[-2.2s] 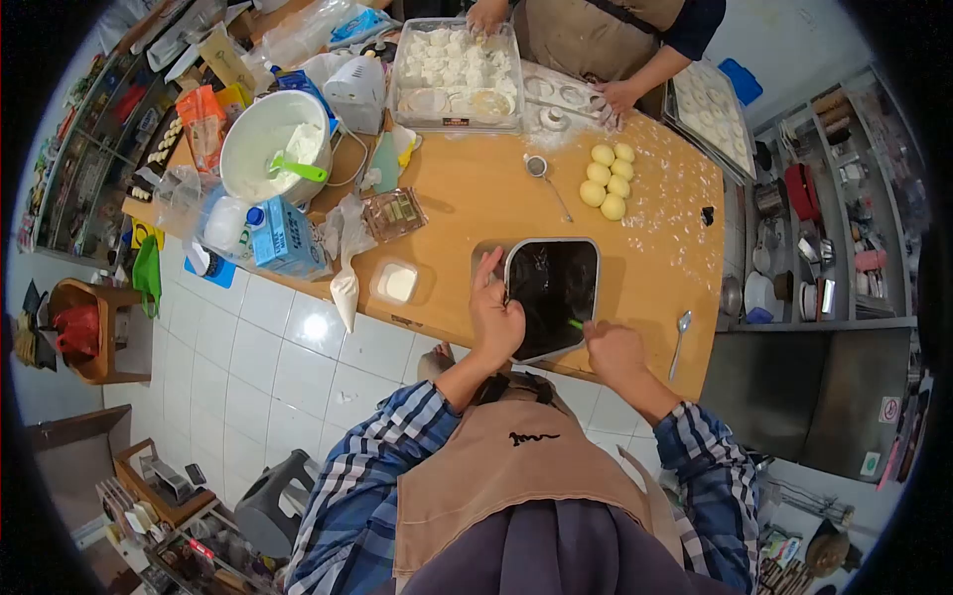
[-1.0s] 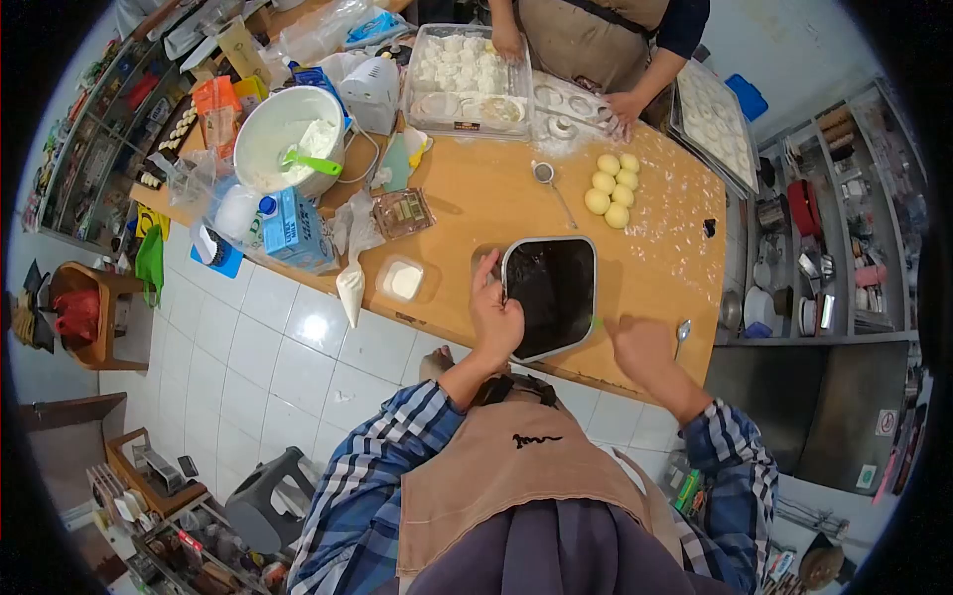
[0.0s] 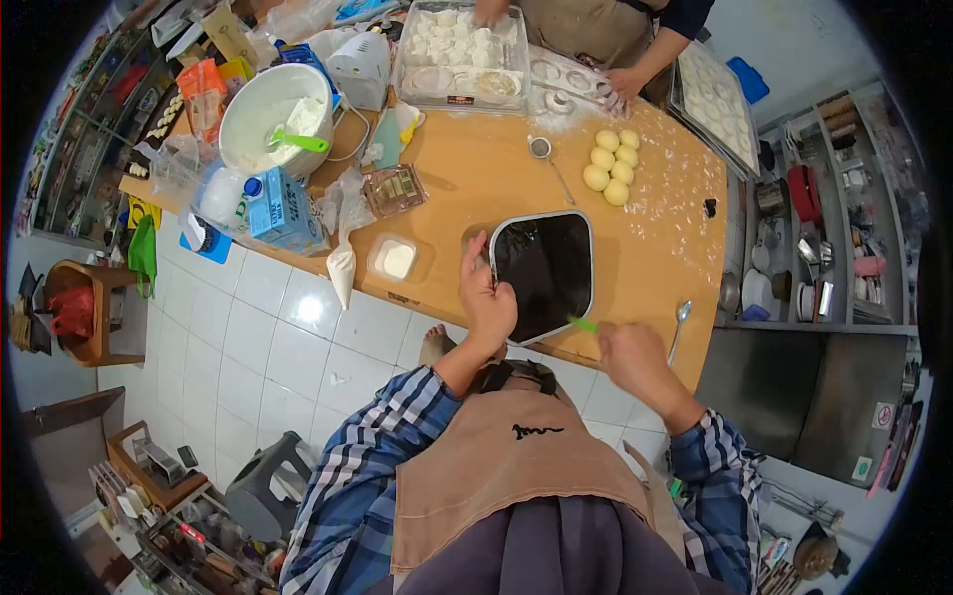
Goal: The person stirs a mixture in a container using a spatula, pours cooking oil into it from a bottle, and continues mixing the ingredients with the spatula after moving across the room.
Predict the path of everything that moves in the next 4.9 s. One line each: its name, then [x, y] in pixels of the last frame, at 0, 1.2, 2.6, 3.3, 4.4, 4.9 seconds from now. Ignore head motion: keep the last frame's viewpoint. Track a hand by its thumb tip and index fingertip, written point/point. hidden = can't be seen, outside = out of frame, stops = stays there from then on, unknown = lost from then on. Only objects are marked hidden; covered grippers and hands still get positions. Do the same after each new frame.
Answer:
square metal container of chocolate mixture: [542, 275] [544, 272] [534, 268] [558, 285] stops
green-handled spatula coated in chocolate: [575, 321] [588, 278] [552, 308] [579, 316] [589, 300] [585, 288]
left hand: [498, 284]/[511, 260] [504, 286]/[515, 273] [495, 285]/[497, 263] [564, 354]/[568, 359] [521, 247]/[538, 239] [515, 247]/[529, 242]
right hand: [609, 339]/[610, 338] [608, 304]/[611, 299] [585, 326]/[585, 327] [598, 325]/[599, 328] [606, 322]/[609, 312] [608, 307]/[603, 287]

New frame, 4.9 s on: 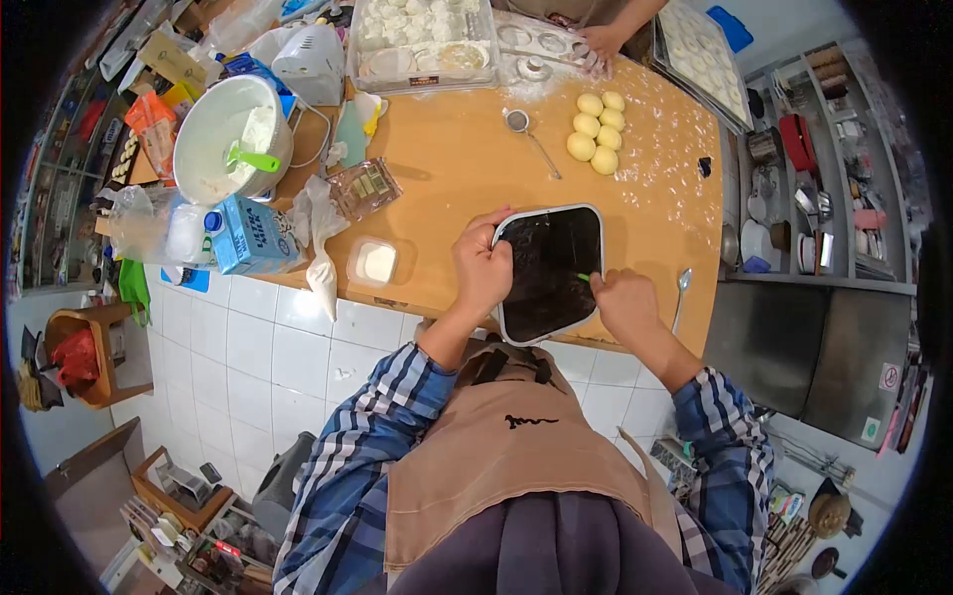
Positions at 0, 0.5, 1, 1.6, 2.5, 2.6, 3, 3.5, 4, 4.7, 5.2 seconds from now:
green-handled spatula coated in chocolate: [579, 275] [580, 249] [603, 283] [591, 304] [599, 300] [575, 327] [580, 308] [565, 301] [588, 256] [591, 259] [598, 290]
left hand: [497, 244]/[512, 236] [500, 249]/[514, 240] [497, 257]/[507, 255] [490, 268]/[499, 265] [484, 270]/[488, 275] [487, 272]/[490, 278] [486, 271]/[491, 276] [491, 269]/[504, 249] [497, 270]/[510, 253] [493, 266]/[502, 262] [493, 266]/[506, 246]
right hand: [605, 294]/[598, 273] [604, 268]/[607, 257] [625, 305]/[628, 300] [623, 327]/[622, 319] [618, 326]/[622, 326] [595, 346]/[600, 348] [600, 332]/[602, 326] [596, 318]/[598, 310] [606, 286]/[607, 272] [614, 293]/[614, 278] [620, 312]/[623, 306]

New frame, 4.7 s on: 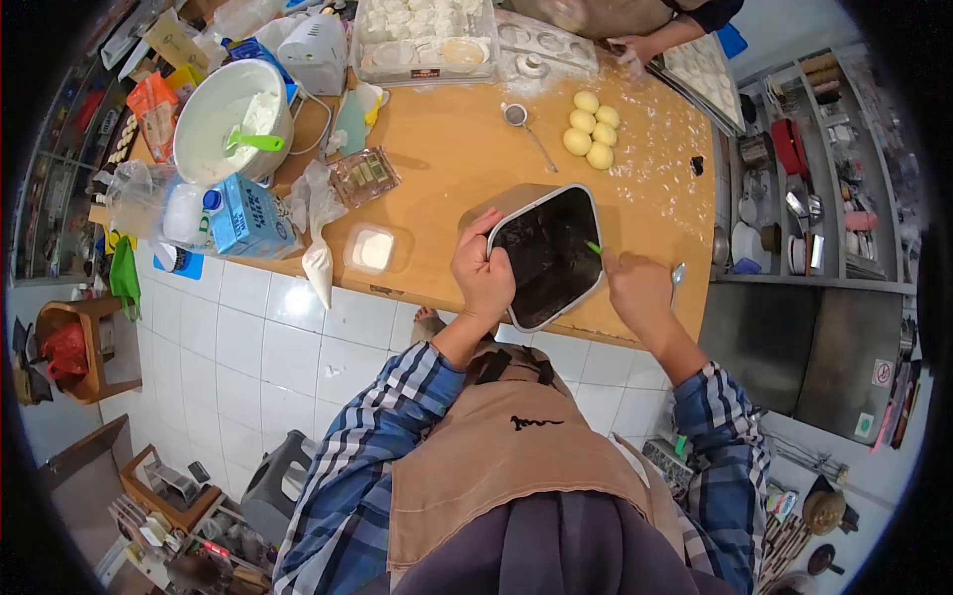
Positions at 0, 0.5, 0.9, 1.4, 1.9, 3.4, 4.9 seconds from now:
square metal container of chocolate mixture: [546, 257] [548, 255] [547, 254] [543, 253] [528, 245] stops
green-handled spatula coated in chocolate: [590, 245] [595, 277] [579, 286] [537, 304] [556, 283] [577, 270] [580, 273]
left hand: [494, 248]/[503, 245] [494, 249]/[507, 230] [493, 253]/[503, 229] [488, 256]/[496, 232] [473, 249]/[475, 240] [482, 254]/[482, 265] [479, 254]/[477, 265]
right hand: [612, 278]/[612, 264] [618, 298]/[620, 293] [597, 308]/[601, 308] [561, 314]/[564, 317] [581, 307]/[582, 303] [611, 303]/[605, 289] [604, 296]/[601, 283]

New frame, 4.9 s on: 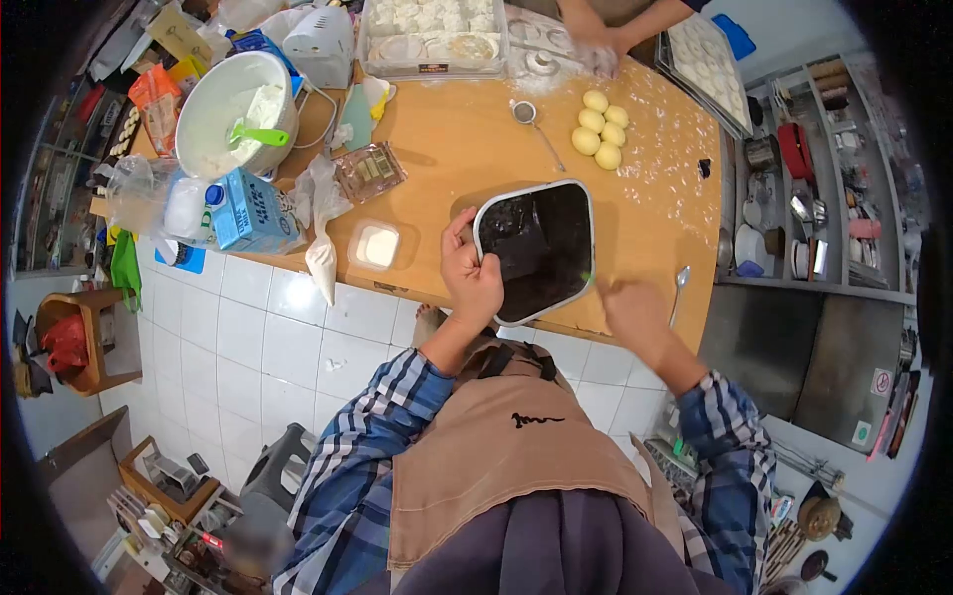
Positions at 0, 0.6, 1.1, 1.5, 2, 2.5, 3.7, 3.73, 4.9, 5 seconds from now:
square metal container of chocolate mixture: [536, 250] [538, 250] [543, 252] [543, 255] [537, 251] [533, 252] [519, 241] [520, 243] [551, 265] [552, 267]
green-handled spatula coated in chocolate: [587, 275] [575, 218] [573, 207] [571, 209] [590, 258] [585, 288] [554, 284] [550, 283] [563, 301] [571, 281]
left hand: [486, 255]/[483, 266] [489, 255]/[483, 269] [494, 256]/[487, 269] [496, 257]/[498, 267] [491, 258]/[497, 262] [486, 262]/[493, 265] [485, 264]/[484, 281] [486, 271]/[483, 287] [498, 265]/[508, 242] [499, 269]/[513, 243]
right hand: [610, 299]/[607, 286] [601, 245]/[599, 227] [599, 230]/[597, 217] [592, 230]/[593, 217] [613, 282]/[614, 284] [604, 308]/[610, 316] [577, 308]/[580, 305] [576, 307]/[578, 304] [593, 314]/[592, 304] [598, 300]/[596, 288]

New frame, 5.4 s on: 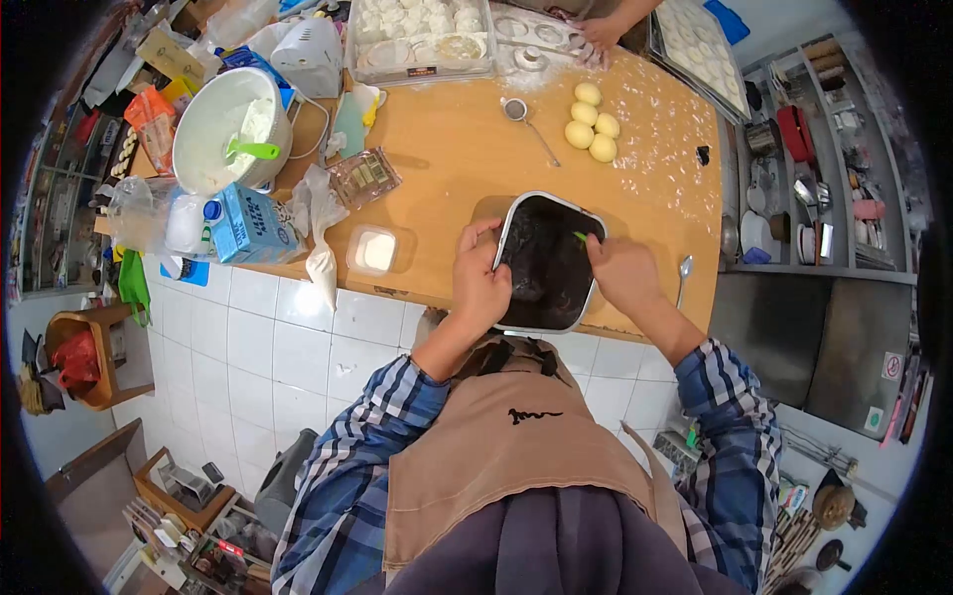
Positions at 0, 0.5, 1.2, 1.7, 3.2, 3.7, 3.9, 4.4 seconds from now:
square metal container of chocolate mixture: [548, 262] [547, 263] [549, 266] [546, 260] [531, 247] [519, 240] stops
green-handled spatula coated in chocolate: [578, 235] [560, 226] [590, 245] [583, 294] [556, 282] [531, 271] [544, 241] [518, 270]
left hand: [496, 266]/[505, 259] [496, 268]/[505, 258] [494, 277]/[502, 270] [491, 274]/[490, 279] [481, 270]/[489, 252] [472, 265]/[479, 245] [468, 268]/[475, 243] [471, 261]/[479, 250]
right hand: [599, 259]/[596, 243] [586, 252]/[582, 237] [610, 276]/[607, 262] [609, 315]/[608, 305] [572, 307]/[574, 306] [551, 293]/[553, 292] [555, 265]/[557, 269] [540, 285]/[542, 285]

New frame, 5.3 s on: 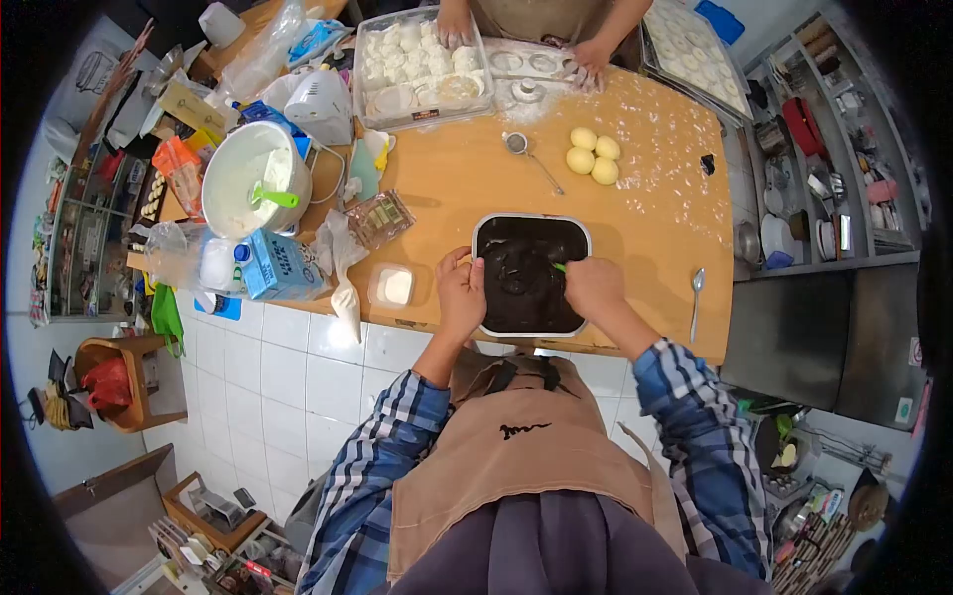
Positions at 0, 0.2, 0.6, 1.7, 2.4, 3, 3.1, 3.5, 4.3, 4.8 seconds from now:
green-handled spatula coated in chocolate: [557, 266] [525, 280] [530, 291] [549, 303] [533, 307] [553, 279] [542, 282] [543, 302] [536, 293] [547, 257]
left hand: [480, 262]/[479, 280] [482, 257]/[478, 275] [486, 251]/[481, 266] [492, 246]/[489, 254] [491, 247]/[490, 253] [500, 225]/[486, 236] [488, 216]/[474, 222] [484, 299]/[473, 299] [472, 265]/[465, 261] [476, 256]/[475, 254]
right hand: [571, 282]/[575, 284] [549, 296]/[551, 298] [555, 299]/[556, 300] [573, 312]/[575, 312] [559, 320]/[560, 320] [570, 292]/[569, 291] [560, 303]/[561, 302] [565, 316]/[567, 317] [559, 301]/[560, 302] [560, 273]/[563, 274]

